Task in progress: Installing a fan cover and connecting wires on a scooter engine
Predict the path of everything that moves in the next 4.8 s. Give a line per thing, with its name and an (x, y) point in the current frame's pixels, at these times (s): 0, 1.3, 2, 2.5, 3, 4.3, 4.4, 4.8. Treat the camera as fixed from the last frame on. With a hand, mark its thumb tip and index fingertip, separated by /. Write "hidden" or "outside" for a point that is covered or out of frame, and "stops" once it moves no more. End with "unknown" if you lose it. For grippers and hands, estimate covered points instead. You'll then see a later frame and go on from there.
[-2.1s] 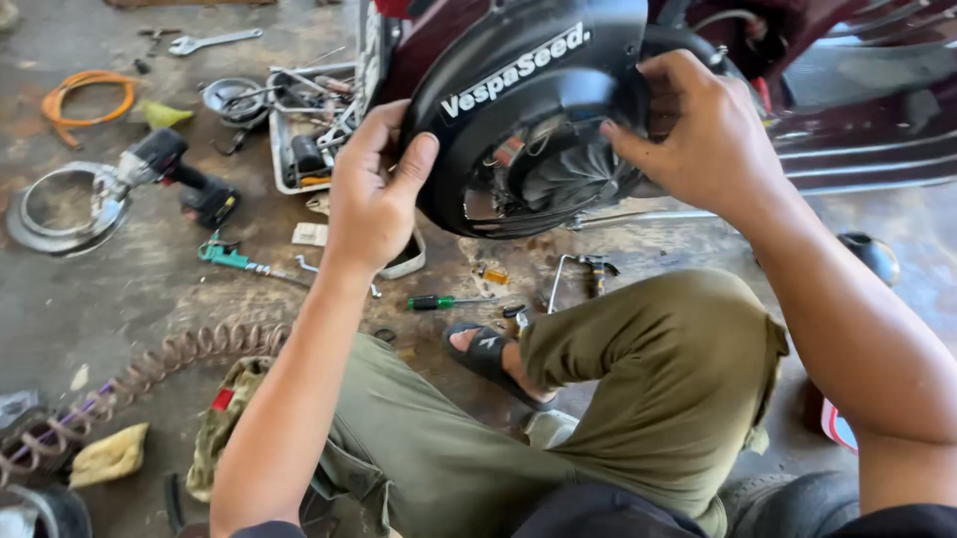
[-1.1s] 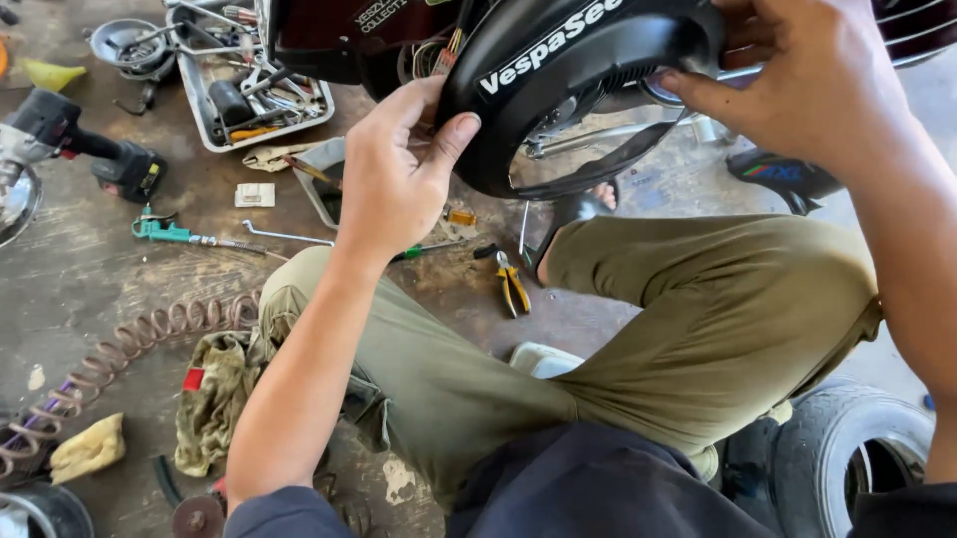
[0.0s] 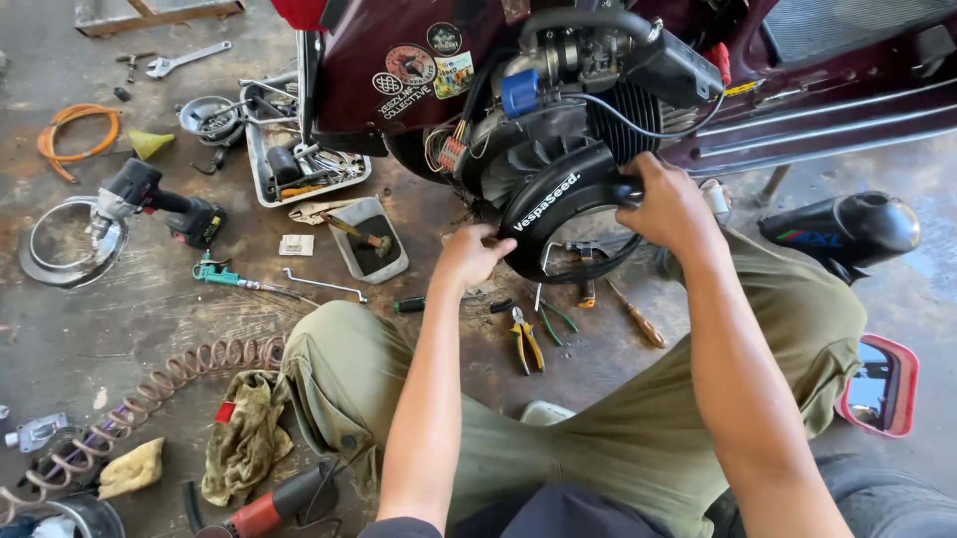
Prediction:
black VespaSeed fan cover: (571, 214) (542, 174) (542, 177) (538, 178) (544, 174) (553, 172) (552, 172) (544, 177)
left hand: (510, 246)/(501, 244) (509, 213)/(460, 198) (469, 205)/(461, 198) (478, 222)/(476, 220) (501, 223)/(495, 222) (513, 216)/(504, 216) (510, 215)/(502, 215) (501, 206)/(487, 211)
right hand: (617, 215)/(634, 177) (589, 187)/(613, 153) (584, 185)/(612, 153) (582, 186)/(610, 155) (594, 183)/(619, 151) (604, 181)/(629, 150) (602, 181)/(629, 150) (603, 199)/(619, 181)

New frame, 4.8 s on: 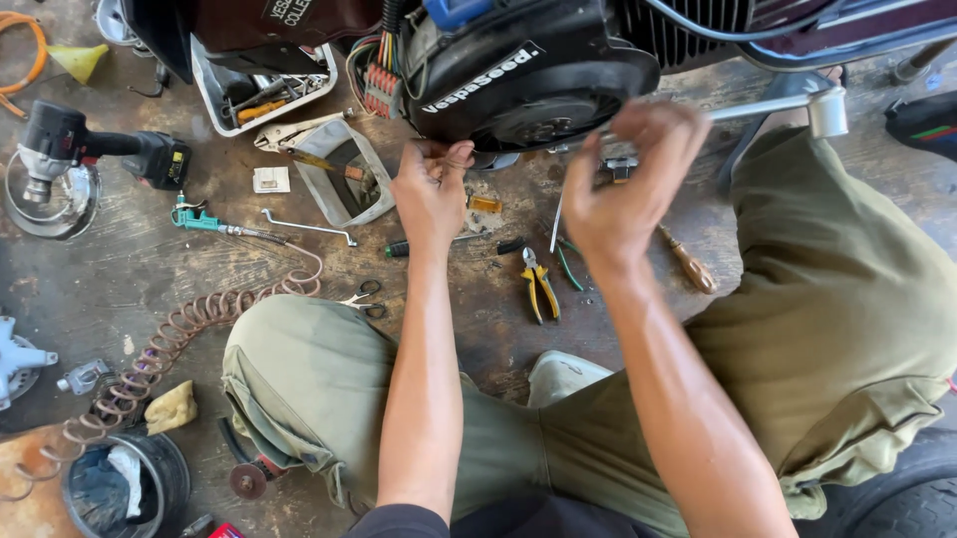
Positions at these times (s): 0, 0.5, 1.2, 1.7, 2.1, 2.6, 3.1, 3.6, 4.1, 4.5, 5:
left hand: (466, 148)/(447, 157) (479, 143)/(453, 154) (470, 144)/(450, 155) (445, 124)/(454, 149) (445, 121)/(429, 125) (447, 134)/(428, 139) (445, 140)/(417, 132) (445, 147)/(412, 137) (442, 144)/(404, 134) stops
right hand: (600, 141)/(620, 117) (486, 161)/(498, 154) (492, 145)/(495, 142) (502, 149)/(499, 141) (502, 157)/(511, 155) (522, 158)/(531, 167) (580, 119)/(659, 90) (584, 127)/(665, 100) (598, 119)/(666, 94) (614, 115)/(663, 92) (635, 124)/(664, 91)

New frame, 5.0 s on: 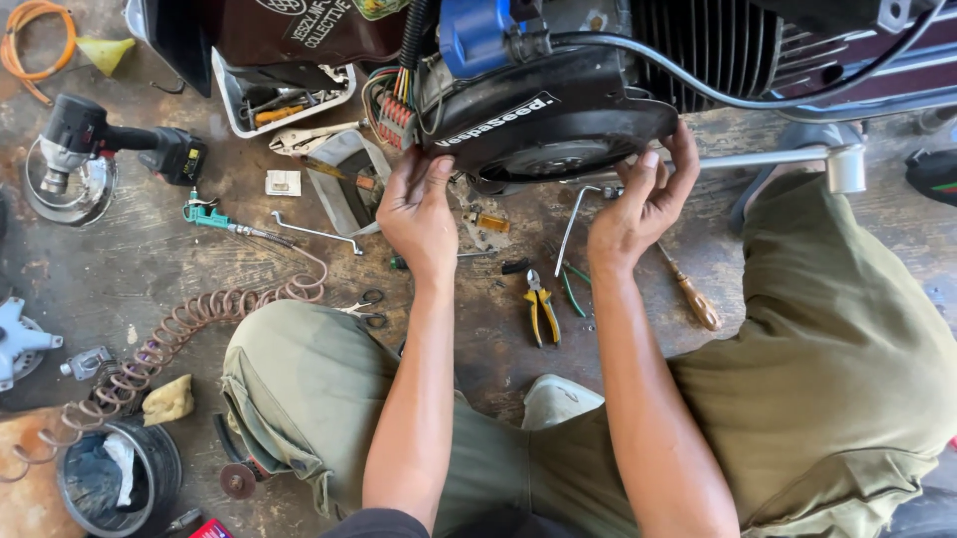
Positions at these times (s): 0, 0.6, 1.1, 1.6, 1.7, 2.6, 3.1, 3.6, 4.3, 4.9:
left hand: (452, 155)/(420, 142) (448, 152)/(416, 141) (449, 157)/(418, 142) (453, 156)/(422, 142) (453, 157)/(421, 143) (450, 151)/(413, 140) (449, 146)/(416, 139) (439, 164)/(420, 155) (429, 179)/(440, 178) (432, 170)/(448, 179)
right hand: (653, 157)/(685, 126) (558, 193)/(554, 182) (483, 188)/(490, 181) (489, 188)/(494, 186) (490, 187)/(492, 185) (617, 166)/(625, 169) (675, 129)/(652, 131) (662, 117)/(657, 138) stops

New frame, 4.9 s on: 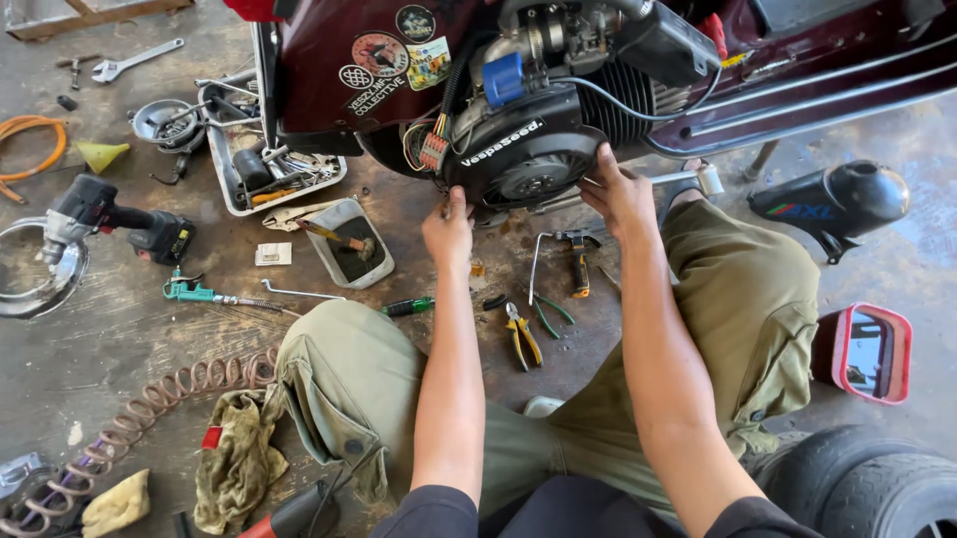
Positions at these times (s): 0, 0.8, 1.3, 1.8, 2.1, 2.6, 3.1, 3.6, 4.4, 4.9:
right hand: (607, 144)/(603, 166) (612, 139)/(616, 166) (611, 143)/(605, 165) (607, 142)/(600, 166) (608, 144)/(600, 166) (608, 142)/(599, 164) (606, 142)/(599, 165) (604, 141)/(599, 165) (605, 141)/(598, 165) (628, 151)/(609, 176)

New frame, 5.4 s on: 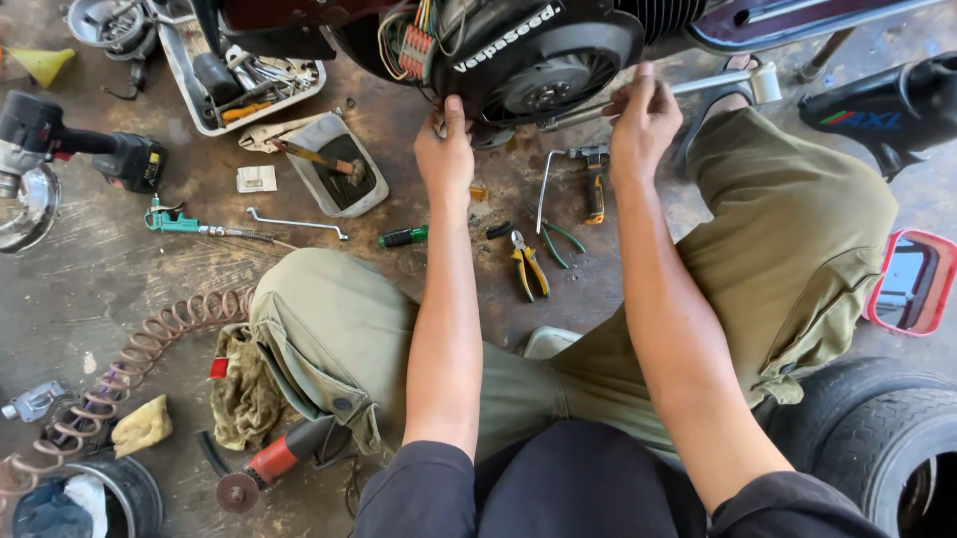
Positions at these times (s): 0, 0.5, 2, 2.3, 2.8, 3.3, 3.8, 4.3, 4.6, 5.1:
black VespaSeed fan cover: (541, 66) (544, 62) (545, 66) (543, 66) (530, 69) (525, 68) (529, 57) (531, 47) (539, 63) (507, 69)
left hand: (454, 103)/(455, 108) (460, 100)/(460, 103) (463, 96)/(458, 101) (459, 96)/(453, 104) (447, 98)/(444, 104) (449, 101)/(440, 114) (449, 96)/(446, 105) (449, 125)/(436, 125) (391, 141)/(381, 129) (453, 135)/(386, 91)
right hand: (648, 70)/(624, 91) (504, 218)/(501, 211) (529, 193)/(522, 186) (524, 193)/(521, 188) (530, 176)/(525, 173) (638, 114)/(613, 129) (584, 46)/(637, 7) (587, 44)/(634, 12) (599, 53)/(639, 30) (579, 32)/outside

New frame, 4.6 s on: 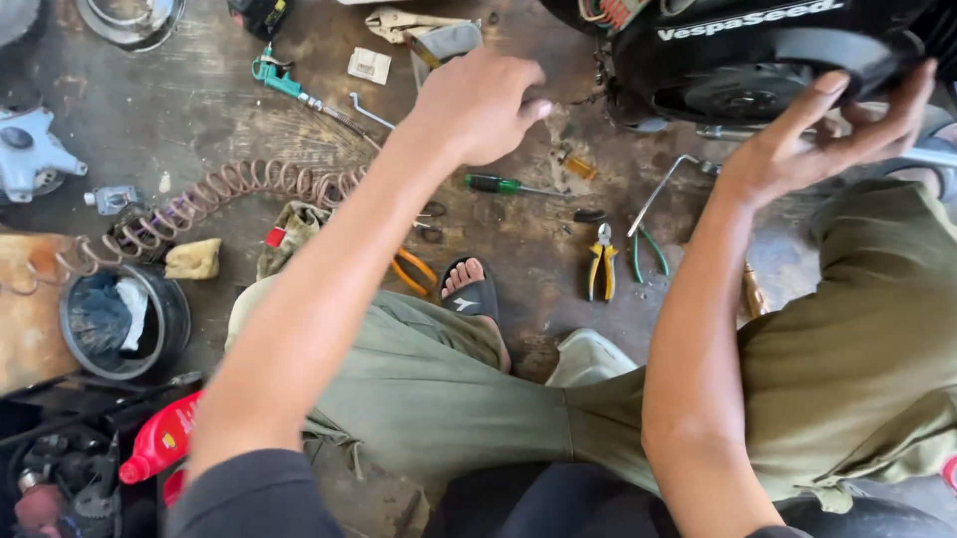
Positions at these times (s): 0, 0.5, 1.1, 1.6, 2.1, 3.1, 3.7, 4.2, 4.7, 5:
black VespaSeed fan cover: (755, 63) (705, 57) (686, 44) (721, 42) (742, 44) (569, 202) (619, 224) (624, 205) (585, 195) (585, 195)
green and black screwdriver: (511, 187) (511, 187) (511, 187) (511, 187) (511, 187) (511, 187) (511, 187) (508, 169) (485, 165) (427, 171)
left hand: (536, 103)/(530, 82) (604, 112)/(551, 31) (625, 76)/(580, 6) (642, 74)/(611, 33) (643, 90)/(618, 63) (458, 173)/(459, 169) (469, 182)/(473, 171) (491, 188)/(493, 170) (466, 176)/(459, 156) (420, 221)/(409, 204)
right hand: (845, 78)/(925, 71) (838, 45)/(940, 10) (826, 38)/(870, 46) (823, 57)/(891, 50) (827, 74)/(906, 39) (628, 221)/(667, 202) (656, 213)/(675, 205) (667, 197)/(691, 194) (493, 172)/(491, 157) (422, 181)/(412, 169)

